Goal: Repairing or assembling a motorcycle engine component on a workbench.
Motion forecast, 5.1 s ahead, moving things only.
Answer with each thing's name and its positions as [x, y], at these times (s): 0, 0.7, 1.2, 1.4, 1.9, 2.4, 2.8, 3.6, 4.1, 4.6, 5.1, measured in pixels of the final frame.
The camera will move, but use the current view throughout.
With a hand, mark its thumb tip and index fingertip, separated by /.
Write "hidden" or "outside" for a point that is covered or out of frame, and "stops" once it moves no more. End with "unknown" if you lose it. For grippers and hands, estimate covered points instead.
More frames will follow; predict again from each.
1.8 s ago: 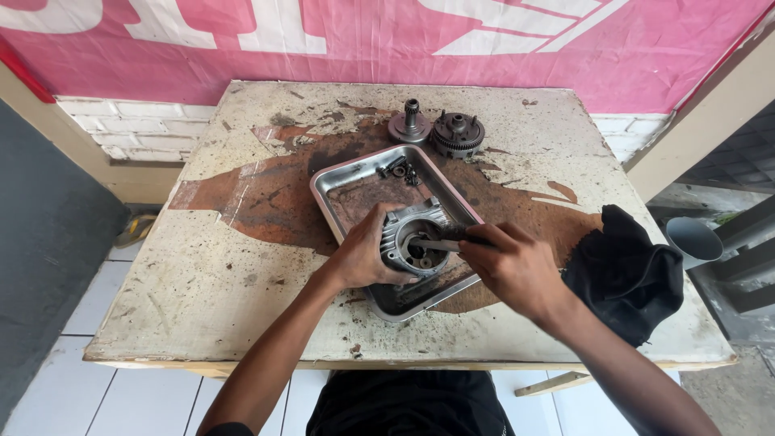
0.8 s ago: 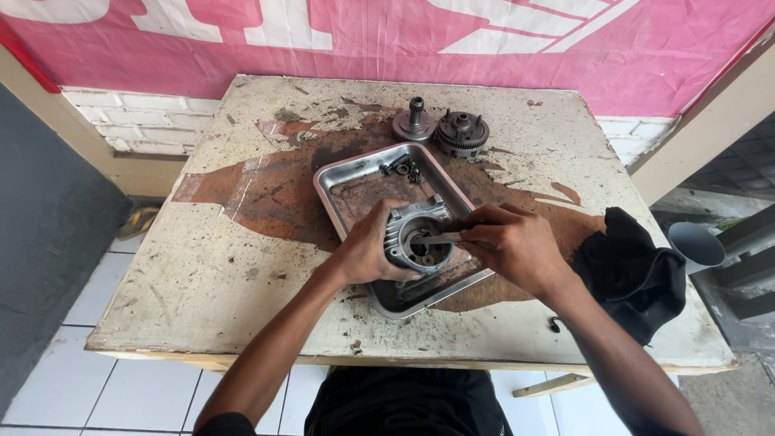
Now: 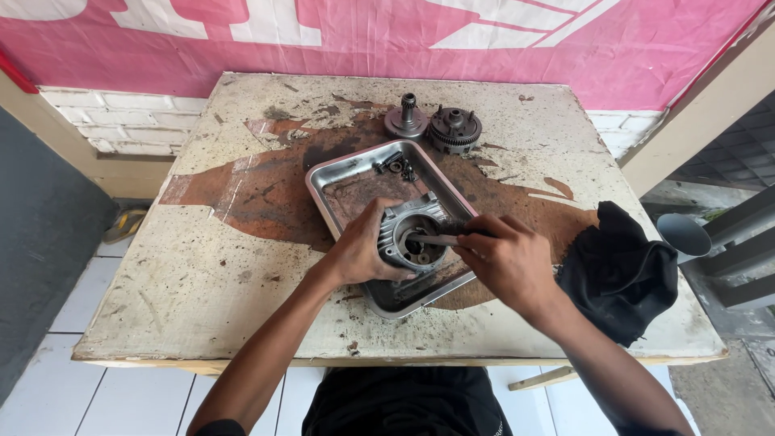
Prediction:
metal-handled wire brush: [452, 240] [453, 238] [452, 239] [452, 240] [498, 204] [489, 216] [465, 253] [450, 251] [447, 247] [452, 242] [447, 240]
right hand: [462, 243]/[463, 242] [463, 243]/[464, 240] [460, 241]/[463, 241] [467, 247]/[460, 243] [506, 219]/[494, 219] [482, 231]/[479, 231] [483, 255]/[473, 239] [477, 260]/[470, 254] [472, 258]/[467, 252] [467, 246]/[467, 250] [466, 244]/[449, 239]

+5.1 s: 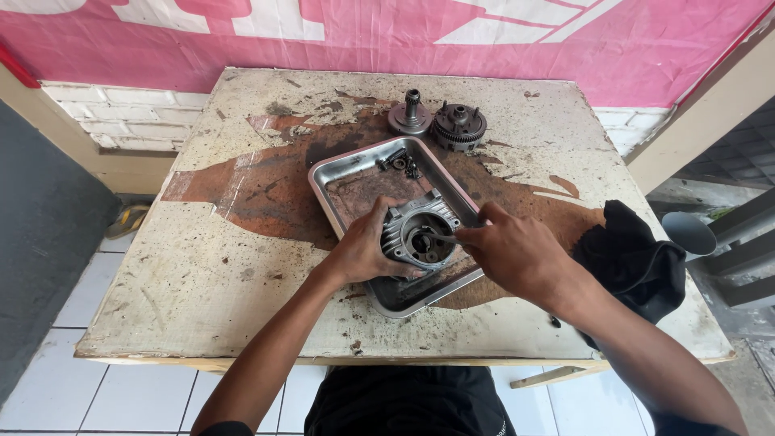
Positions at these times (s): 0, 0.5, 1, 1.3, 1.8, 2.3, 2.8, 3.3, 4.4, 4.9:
metal-handled wire brush: [452, 239] [448, 239] [442, 240] [449, 244] [454, 240] [506, 193] [453, 197] [422, 218] [471, 227] [482, 200]
left hand: [420, 266]/[403, 202] [420, 266]/[404, 202] [416, 264]/[402, 201] [417, 263]/[402, 200] [416, 264]/[400, 201] [410, 266]/[401, 201] [414, 276]/[401, 182] [424, 265]/[394, 178] [422, 264]/[395, 187] [420, 264]/[395, 185]
right hand: [471, 242]/[453, 238] [471, 249]/[459, 246] [463, 252]/[460, 250] [473, 256]/[467, 256] [473, 243]/[465, 241] [512, 190]/[501, 198] [458, 209]/[449, 198] [427, 221]/[429, 210] [458, 207]/[459, 197] [469, 195]/[484, 195]

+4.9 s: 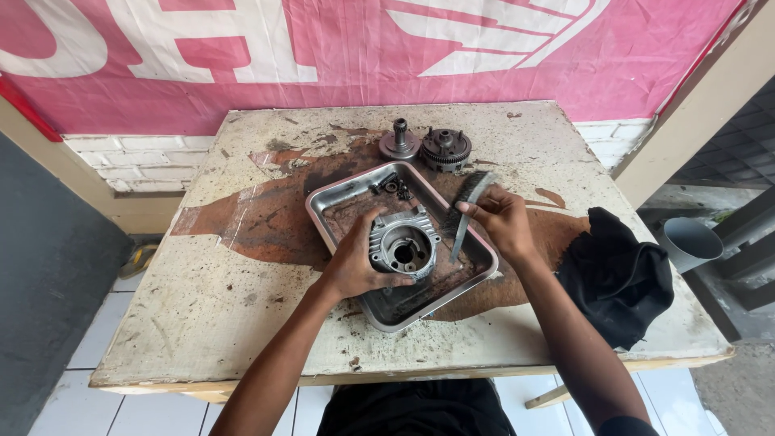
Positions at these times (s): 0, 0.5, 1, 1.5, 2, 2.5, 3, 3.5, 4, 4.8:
metal-handled wire brush: [465, 210] [438, 217] [440, 223] [436, 222] [436, 222] [440, 217] [438, 216] [441, 218] [442, 216] [434, 224]
left hand: [413, 275]/[385, 202] [388, 227]/[392, 226] [384, 223]/[388, 233] [389, 245]/[386, 203] [410, 280]/[400, 250] [410, 282]/[401, 229] [412, 282]/[394, 242] [410, 280]/[395, 251] [411, 284]/[379, 195] [410, 279]/[383, 203]
right hand: [452, 206]/[467, 205] [444, 217]/[435, 206] [438, 213]/[437, 208] [428, 226]/[430, 216] [437, 229]/[430, 212] [432, 225]/[435, 199] [433, 222]/[432, 202] [431, 226]/[430, 204] [434, 222]/[438, 206] [422, 232]/[426, 216]

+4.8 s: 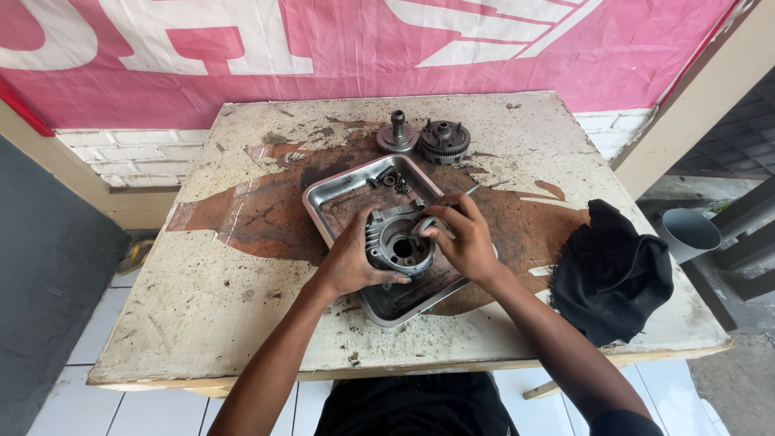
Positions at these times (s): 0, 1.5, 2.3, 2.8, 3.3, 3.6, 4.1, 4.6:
metal-handled wire brush: [432, 219] [426, 216] [439, 210] [439, 213] [440, 211] [420, 230] stops
right hand: [420, 227]/[423, 211] [410, 226]/[411, 211] [416, 214]/[433, 202] [417, 218]/[433, 206] [420, 217]/[437, 205] [399, 245]/[412, 223] stops

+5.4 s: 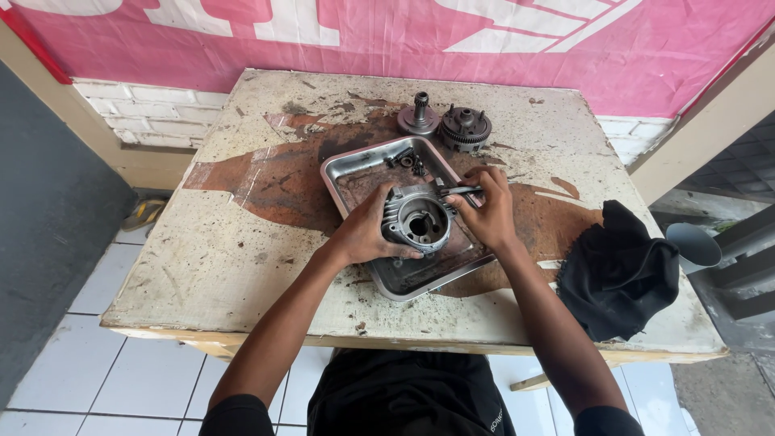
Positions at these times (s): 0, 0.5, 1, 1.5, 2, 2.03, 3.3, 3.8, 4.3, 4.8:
metal-handled wire brush: [464, 191] [457, 197] [452, 201] [449, 205] [444, 207] [444, 207] [462, 194] [457, 197] [446, 204] [445, 210]
right hand: [443, 197]/[462, 186] [435, 208]/[453, 192] [430, 214]/[448, 194] [425, 221]/[445, 199] [421, 224]/[441, 201] [424, 222]/[443, 199] [440, 203]/[460, 190] [432, 208]/[456, 193] [420, 217]/[443, 199] [420, 226]/[439, 203]

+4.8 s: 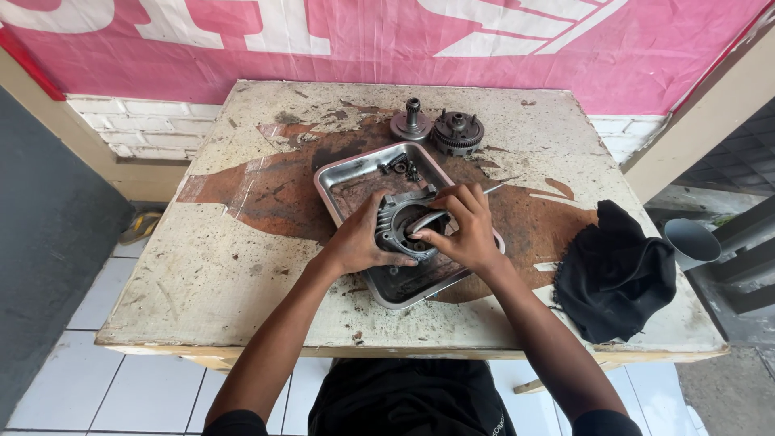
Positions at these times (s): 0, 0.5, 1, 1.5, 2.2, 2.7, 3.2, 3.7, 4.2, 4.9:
metal-handled wire brush: [437, 216] [441, 211] [446, 207] [452, 203] [440, 212] [439, 214] [451, 203] [449, 203] [449, 203] [444, 206]
right hand: [412, 233]/[432, 209] [417, 227]/[433, 204] [421, 223]/[440, 200] [427, 213]/[449, 197] [416, 225]/[441, 205] [414, 229]/[433, 208] [430, 208]/[443, 196] [429, 210]/[443, 196] [431, 210]/[444, 196] [425, 215]/[440, 200]

